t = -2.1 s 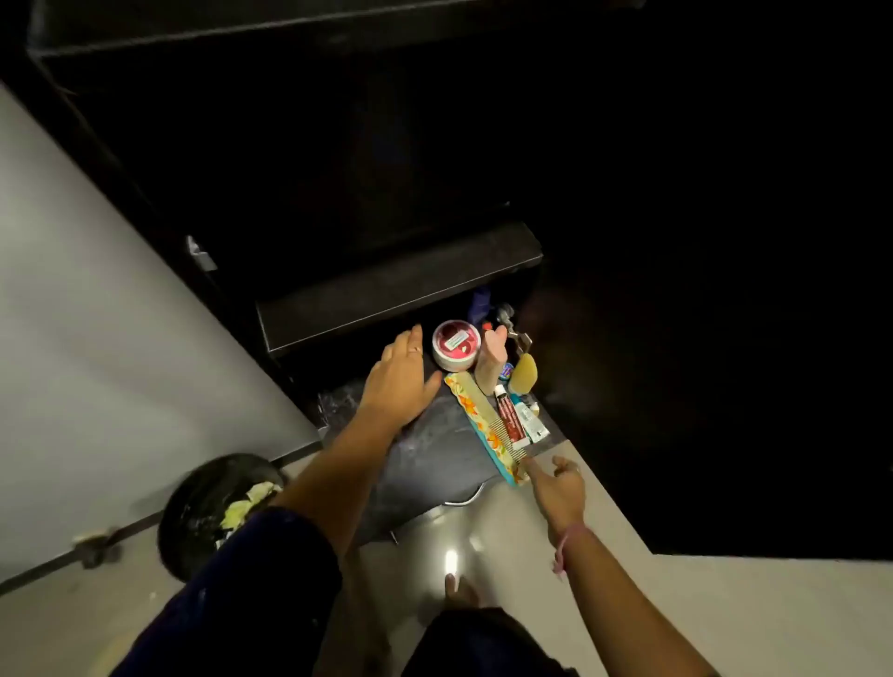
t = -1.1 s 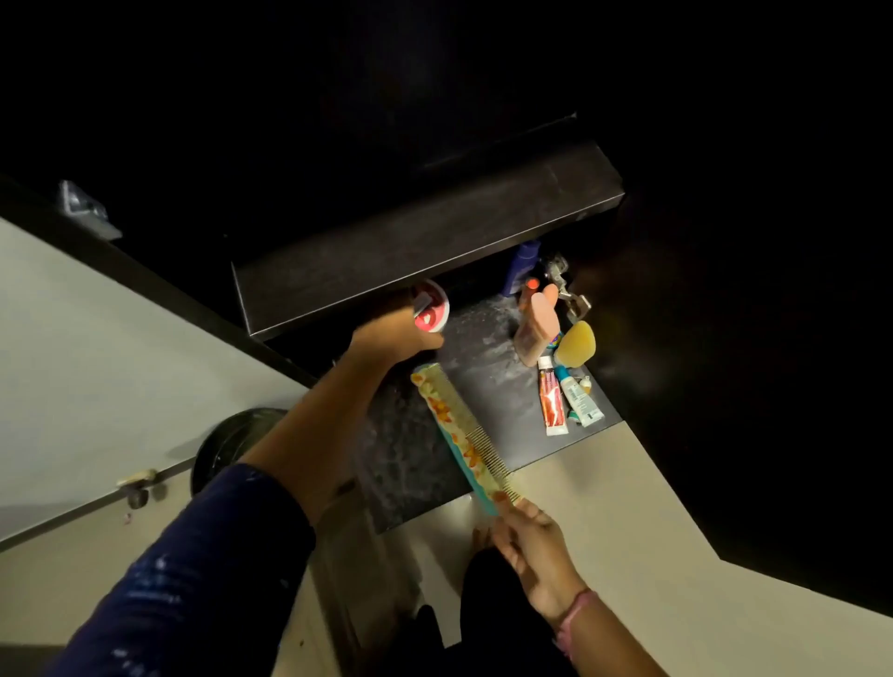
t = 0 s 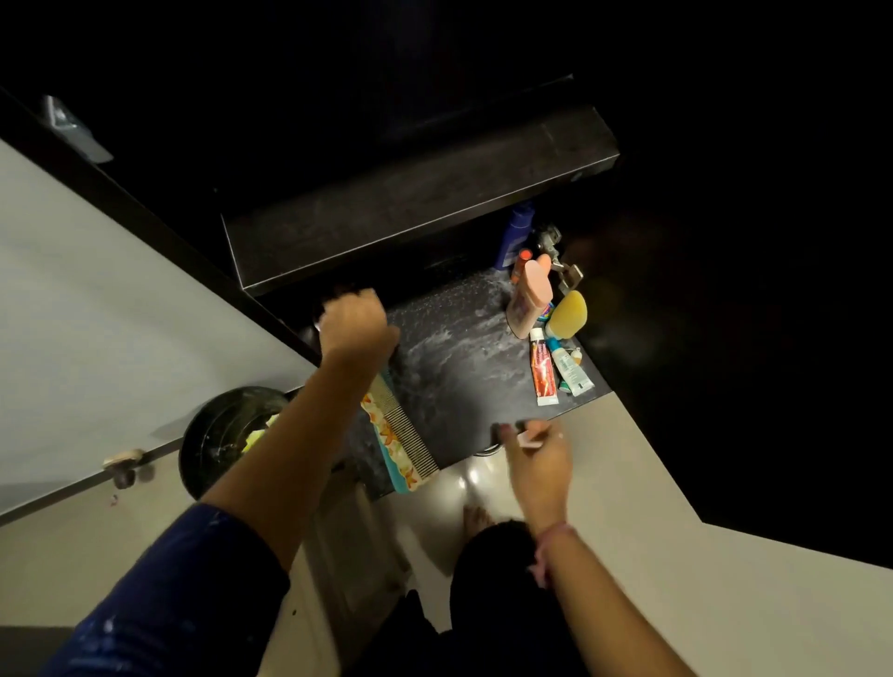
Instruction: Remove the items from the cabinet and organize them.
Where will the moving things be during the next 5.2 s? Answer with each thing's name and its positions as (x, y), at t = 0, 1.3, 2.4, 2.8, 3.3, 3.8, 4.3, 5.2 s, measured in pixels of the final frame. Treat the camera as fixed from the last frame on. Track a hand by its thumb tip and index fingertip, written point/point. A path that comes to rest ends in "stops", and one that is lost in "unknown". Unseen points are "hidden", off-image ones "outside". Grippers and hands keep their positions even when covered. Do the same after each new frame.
red tube with white cap: (543, 367) (433, 380) (371, 391) stops
white tube with teal cap: (569, 368) (454, 375) (386, 363) stops
tall pink bottle: (529, 297) (529, 297) (529, 297) (530, 289) (387, 277) (371, 278) (377, 283) (377, 283)
yellow bottle: (567, 315) (567, 315) (567, 315) (564, 306) (437, 325) (391, 322) stops
left hand: (385, 324)/(364, 309) (438, 383)/(445, 408) (535, 327)/(490, 281) (535, 311)/(515, 280) (404, 294)/(398, 313) (389, 291)/(377, 307) (388, 284)/(352, 301) (524, 265)/(523, 244)
right hand: (506, 425)/(521, 431) (449, 392)/(460, 394) (527, 348)/(535, 343) (562, 312)/(579, 296) (442, 335)/(448, 319) (397, 328)/(398, 309) (394, 335)/(395, 315) (540, 273)/(554, 253)

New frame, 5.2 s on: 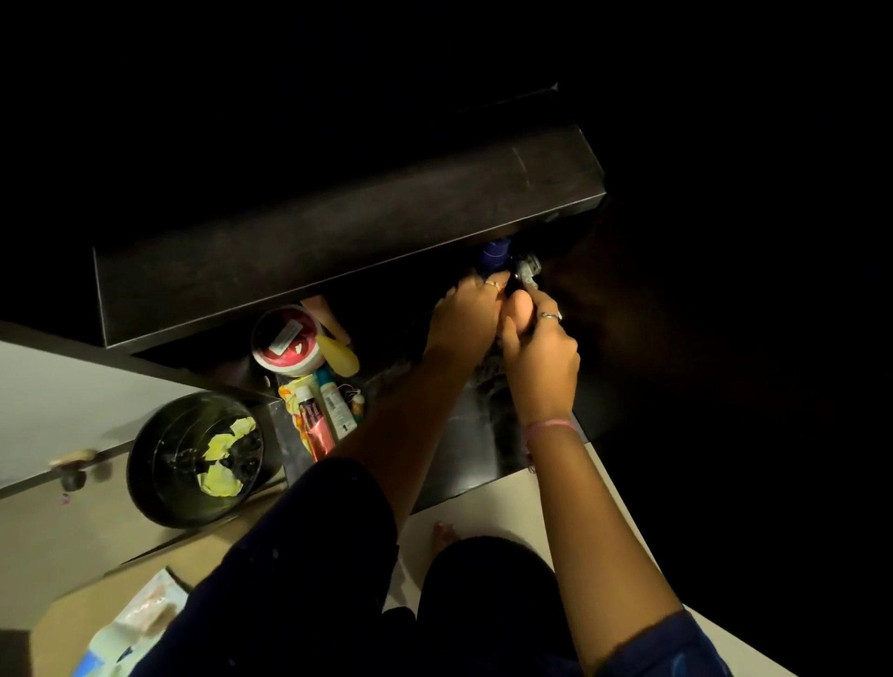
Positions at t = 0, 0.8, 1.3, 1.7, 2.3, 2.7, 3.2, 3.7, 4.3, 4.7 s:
peach bottle: (518, 311) (380, 451) (364, 471) stops
small bottle with orange-red cap: hidden (366, 392) (366, 409) (365, 415) hidden hidden hidden hidden (370, 417) (370, 417)
small round blue-green balm jar: (517, 347) (517, 347) (517, 347) (517, 347) (477, 381) (392, 436) stops
dark blue bottle: (495, 255) (495, 255) (495, 255) (495, 255) (495, 255) (495, 255) (497, 252) (439, 320) (246, 446) (358, 364)
left hand: (498, 296)/(499, 270) (367, 393)/(371, 378) (368, 409)/(373, 394) (369, 415)/(372, 393) (357, 390)/(361, 365) (446, 286)/(419, 297) (510, 264)/(483, 244) (453, 347)/(445, 304) (257, 467)/(231, 443) (366, 403)/(347, 352)
right hand: (513, 312)/(531, 288) (379, 463)/(390, 434) (361, 486)/(372, 452) (496, 423)/(491, 381) (478, 391)/(481, 363) (413, 443)/(401, 413) (489, 424)/(474, 408) (468, 440)/(451, 430) (428, 429)/(416, 426) (363, 404)/(355, 341)

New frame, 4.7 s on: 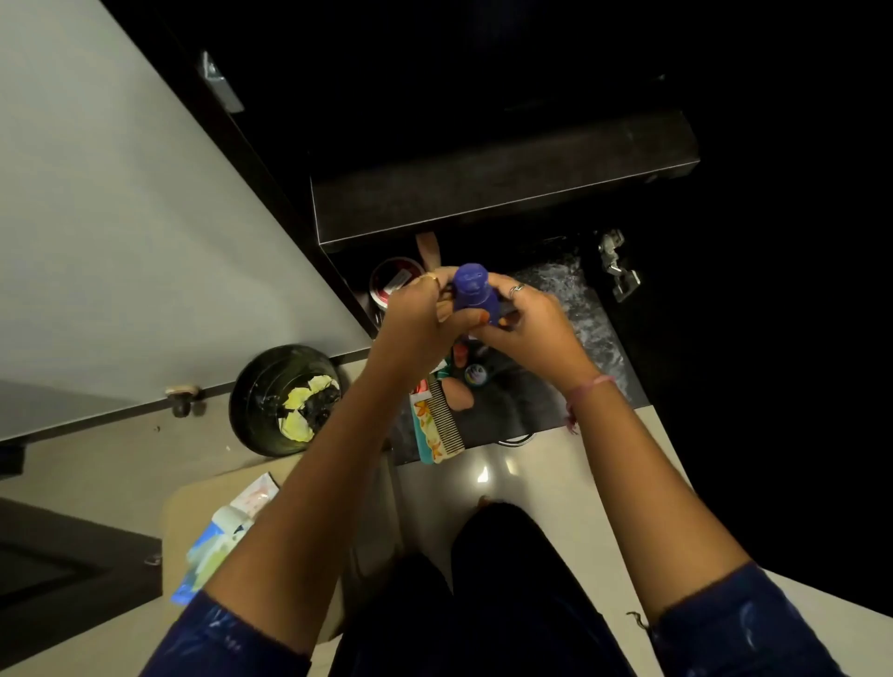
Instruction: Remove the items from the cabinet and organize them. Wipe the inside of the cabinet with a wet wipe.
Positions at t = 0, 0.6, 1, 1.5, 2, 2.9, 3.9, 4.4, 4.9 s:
dark blue bottle: (473, 292) (462, 305) (458, 310) stops
yellow wet wipe: hidden hidden hidden hidden hidden hidden (184, 552) (200, 557) (364, 524)
left hand: (488, 310)/(468, 280) (380, 347)/(384, 338) (370, 357)/(378, 349) (367, 353)/(376, 344) (346, 385)/(356, 375) (159, 621)/(171, 610) (173, 575)/(180, 550) (176, 552)/(183, 529) (347, 521)/(351, 494)
right hand: (472, 326)/(470, 275) (463, 327)/(462, 306) (461, 334)/(459, 313) (479, 332)/(464, 300) (503, 297)/(498, 278) (207, 576)/(203, 571) (211, 541)/(196, 556) (217, 535)/(205, 535) (358, 533)/(359, 502)

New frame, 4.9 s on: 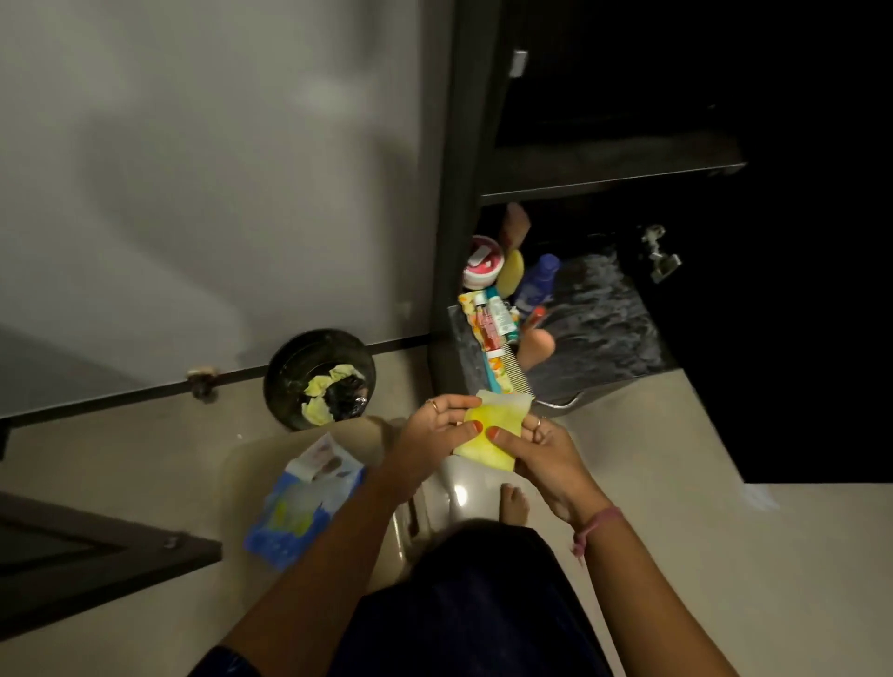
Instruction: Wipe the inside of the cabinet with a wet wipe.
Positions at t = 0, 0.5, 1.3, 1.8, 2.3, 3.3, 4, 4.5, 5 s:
yellow wet wipe: (493, 429) (648, 303) (585, 250) (619, 355) (602, 244) (616, 268) (639, 364) (604, 241) (614, 274)
left hand: (478, 427)/(478, 407) (584, 293)/(591, 288) (476, 320)/(483, 311) (499, 319)/(506, 312) (488, 330)/(486, 330) (492, 337)/(478, 329) stops
right hand: (492, 433)/(485, 413) (654, 313)/(640, 299) (593, 268)/(576, 255) (638, 379)/(617, 345) (620, 265)/(604, 249) (636, 291)/(624, 264) (658, 397)/(632, 362) (620, 249)/(611, 242) (625, 295)/(611, 274)

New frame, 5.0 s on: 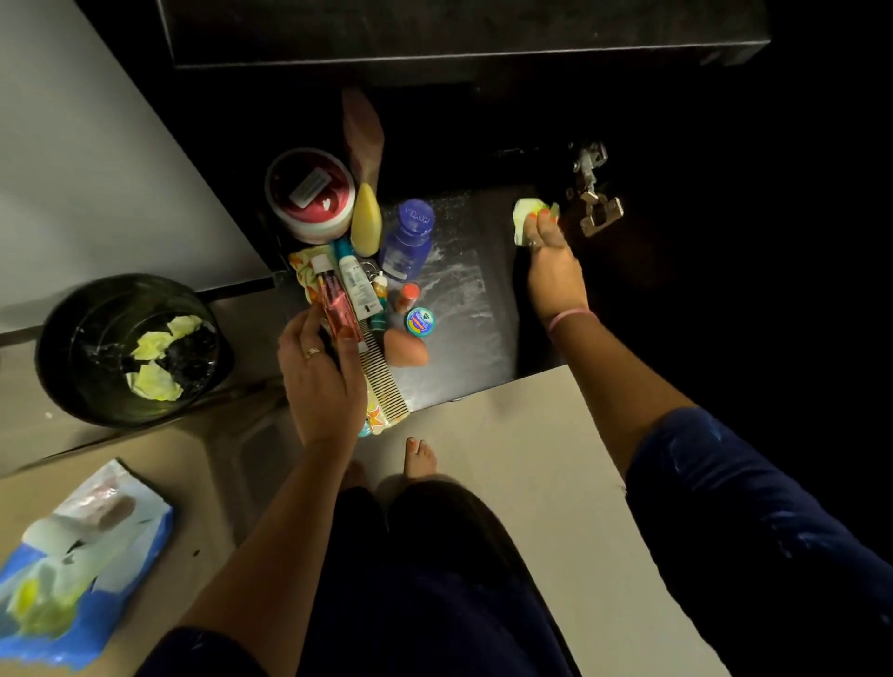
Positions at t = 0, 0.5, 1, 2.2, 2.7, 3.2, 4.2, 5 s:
yellow wet wipe: (532, 218) (580, 360) (553, 316) hidden (481, 166) (504, 351) (524, 360) (560, 350)
right hand: (544, 250)/(528, 216) (603, 403)/(582, 350) (573, 330)/(558, 308) (540, 150)/(536, 143) (499, 182)/(487, 174) (527, 372)/(495, 355) (543, 386)/(519, 369) (561, 379)/(541, 357)

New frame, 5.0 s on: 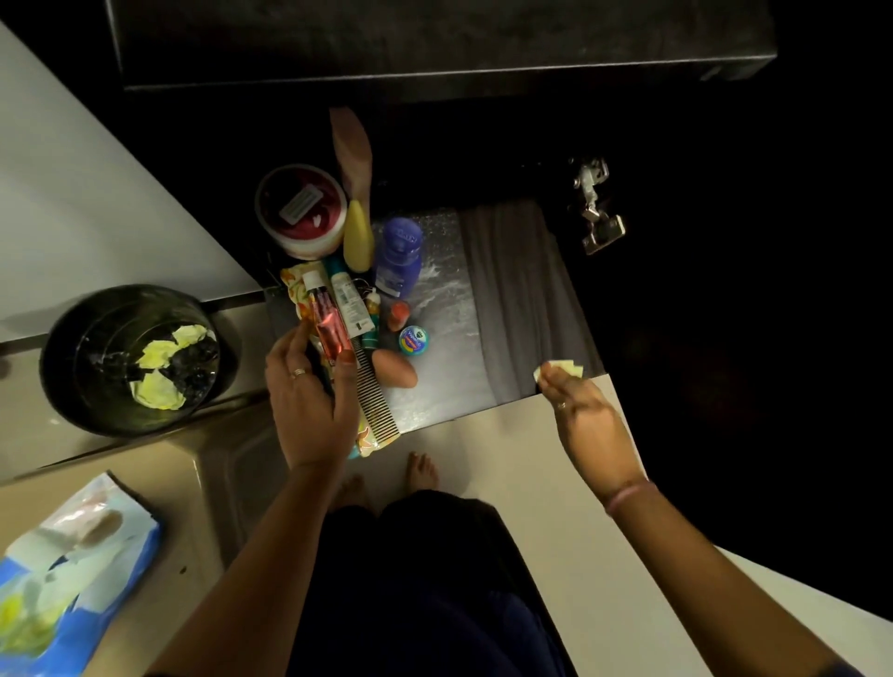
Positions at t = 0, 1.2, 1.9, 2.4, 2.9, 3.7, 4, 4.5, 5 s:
yellow wet wipe: (560, 371) (543, 246) (453, 211) (523, 394) (488, 317) (431, 192) (408, 218) (404, 213) (400, 209)
right hand: (560, 402)/(540, 378) (559, 273)/(546, 246) (478, 217)/(464, 208) (556, 407)/(520, 390) (454, 209)/(434, 192) (440, 189)/(424, 178) (428, 235)/(414, 225) (523, 446)/(494, 443) (411, 218)/(397, 204)

